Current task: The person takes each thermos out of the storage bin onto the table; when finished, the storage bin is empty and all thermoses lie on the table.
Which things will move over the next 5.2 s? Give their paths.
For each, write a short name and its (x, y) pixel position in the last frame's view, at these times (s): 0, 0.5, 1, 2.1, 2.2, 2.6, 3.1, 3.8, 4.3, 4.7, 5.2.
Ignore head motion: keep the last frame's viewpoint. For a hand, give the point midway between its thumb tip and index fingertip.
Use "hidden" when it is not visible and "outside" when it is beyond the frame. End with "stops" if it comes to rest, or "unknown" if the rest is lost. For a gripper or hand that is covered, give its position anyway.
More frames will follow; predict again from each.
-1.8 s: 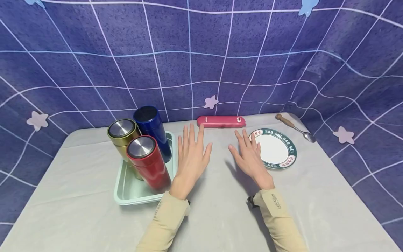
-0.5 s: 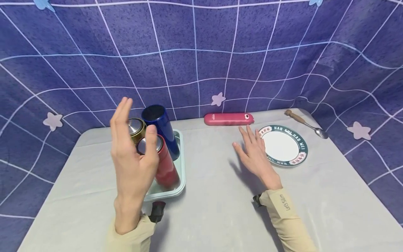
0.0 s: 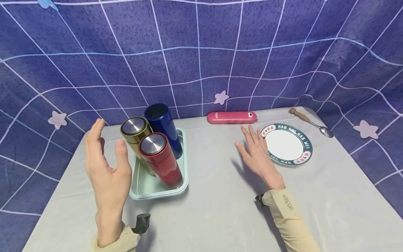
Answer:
red thermos: (162, 161) (162, 161) (162, 161) (162, 161) (162, 161) (162, 161) (162, 161) (161, 157) (163, 156) (178, 139) (228, 132)
left hand: (108, 129) (112, 148) (119, 169) (130, 178) stops

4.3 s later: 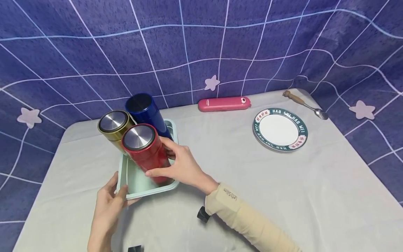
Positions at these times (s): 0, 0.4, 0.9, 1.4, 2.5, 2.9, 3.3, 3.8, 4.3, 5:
red thermos: (148, 155) (163, 135) (220, 124) (256, 126) stops
right hand: (144, 156) (159, 139) (213, 127) (248, 126) (254, 120) (271, 99) (242, 90) (184, 108) (159, 118) (145, 121)

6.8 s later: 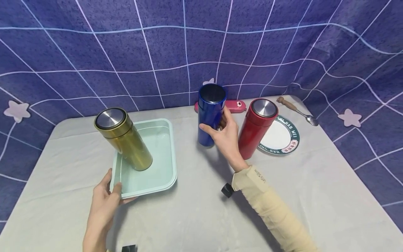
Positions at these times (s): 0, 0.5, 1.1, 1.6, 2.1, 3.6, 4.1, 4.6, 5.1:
gold thermos: (125, 139) (125, 139) (125, 139) (125, 139) (125, 139) (127, 140) (138, 126) (154, 116) (184, 116)
right hand: (203, 114) (205, 116) (209, 108) (209, 87) (180, 86) (120, 133) (131, 120) (149, 114) (178, 116)

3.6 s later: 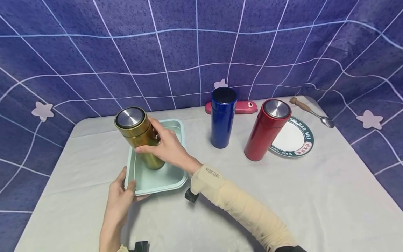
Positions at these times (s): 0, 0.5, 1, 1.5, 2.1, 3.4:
gold thermos: (141, 139) (151, 125) (167, 116) (196, 117) (207, 136) (208, 143)
right hand: (134, 132) (145, 120) (163, 114) (190, 116) (201, 133) (213, 124)

